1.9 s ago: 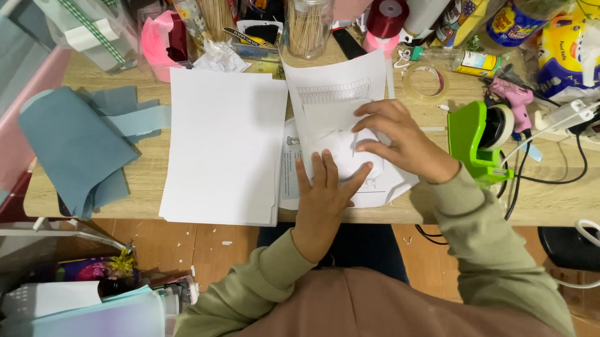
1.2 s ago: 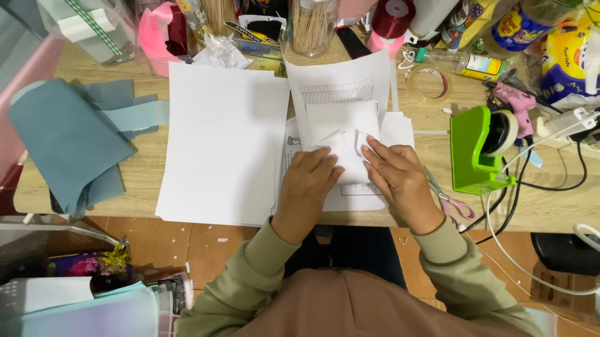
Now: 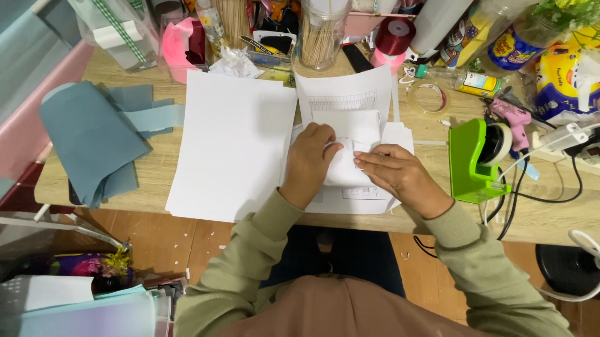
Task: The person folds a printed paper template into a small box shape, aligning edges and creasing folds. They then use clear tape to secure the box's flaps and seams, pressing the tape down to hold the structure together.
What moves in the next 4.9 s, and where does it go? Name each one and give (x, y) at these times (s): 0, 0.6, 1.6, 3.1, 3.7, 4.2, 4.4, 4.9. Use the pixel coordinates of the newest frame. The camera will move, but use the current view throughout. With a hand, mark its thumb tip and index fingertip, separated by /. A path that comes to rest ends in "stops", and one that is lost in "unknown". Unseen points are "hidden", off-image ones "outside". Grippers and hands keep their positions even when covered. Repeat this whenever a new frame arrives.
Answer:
left hand: (339, 142)/(333, 142) (377, 208)/(365, 161) (370, 213)/(364, 168) (353, 185)/(353, 167) (354, 196)/(349, 175) (364, 203)/(350, 169) (357, 197)/(352, 174) (360, 213)/(369, 175)
right hand: (365, 169)/(355, 164) (372, 163)/(359, 162) (333, 138)/(335, 128) (351, 109)/(344, 111) (363, 114)/(350, 111) (371, 108)/(359, 103) (364, 108)/(351, 108) (396, 181)/(367, 180)

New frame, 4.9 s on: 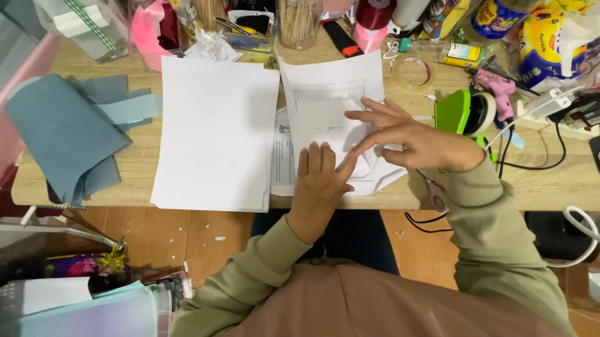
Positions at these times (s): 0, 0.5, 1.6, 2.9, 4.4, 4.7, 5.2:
left hand: (350, 191)/(356, 151) (362, 177)/(343, 143) (357, 172)/(361, 142) (346, 189)/(363, 156) (318, 166)/(282, 127) (305, 166)/(287, 140) (302, 160)/(291, 130)
right hand: (382, 154)/(353, 155) (380, 155)/(383, 107) (369, 172)/(375, 154) (354, 135)/(360, 139) (346, 145)/(344, 139) stops

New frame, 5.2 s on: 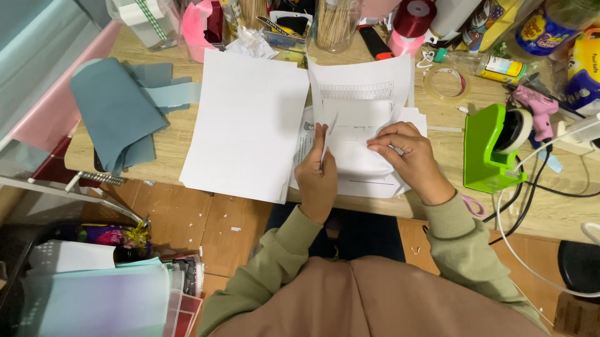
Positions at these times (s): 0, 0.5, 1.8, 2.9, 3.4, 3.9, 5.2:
piece of clear tape: hidden hidden hidden hidden (519, 147) (516, 151) (510, 174)
left hand: (324, 154)/(318, 124) (324, 151)/(314, 131) (336, 156)/(339, 134) (377, 178)/(384, 150) (369, 173)/(379, 151) (359, 165)/(377, 150) (333, 162)/(375, 149)
right hand: (370, 146)/(369, 142) (371, 144)/(371, 142) (374, 141)/(373, 140) (528, 138)/(532, 133) (519, 156)/(516, 161) (517, 157)/(517, 158) (509, 181)/(513, 184)

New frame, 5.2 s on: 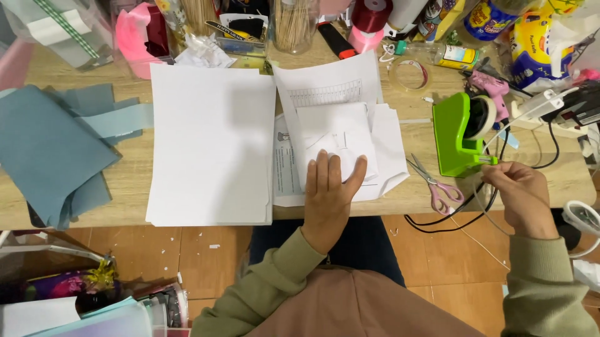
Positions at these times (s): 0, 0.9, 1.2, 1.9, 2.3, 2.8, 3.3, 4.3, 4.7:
piece of clear tape: (485, 161) (346, 140) (340, 137) (336, 140) (334, 139) (333, 138) (331, 137) hidden hidden
left hand: (320, 177)/(363, 159) (343, 173)/(363, 163) (340, 173)/(363, 161) (339, 175)/(363, 161) (339, 175)/(363, 161) (340, 176)/(365, 160) (340, 175)/(364, 159) (371, 197)/(360, 161) (330, 167)/(296, 139)
right hand: (485, 167)/(488, 171) (348, 142)/(346, 143) (342, 146)/(343, 147) (341, 149)/(328, 139) (338, 150)/(328, 132) (334, 152)/(326, 128) (330, 154)/(324, 123) (364, 139)/(389, 96) (367, 147)/(376, 123)

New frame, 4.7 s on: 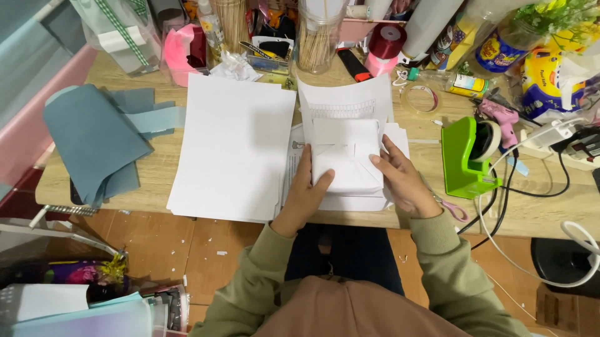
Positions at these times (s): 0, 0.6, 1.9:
white printed paper wrapped around a foam block: (346, 142) (366, 125) (368, 129)
left hand: (335, 169)/(307, 144) (334, 179)/(319, 137) (355, 171)/(324, 108)
right hand: (372, 156)/(384, 137) (367, 181)/(400, 129) (448, 82)/(376, 85)

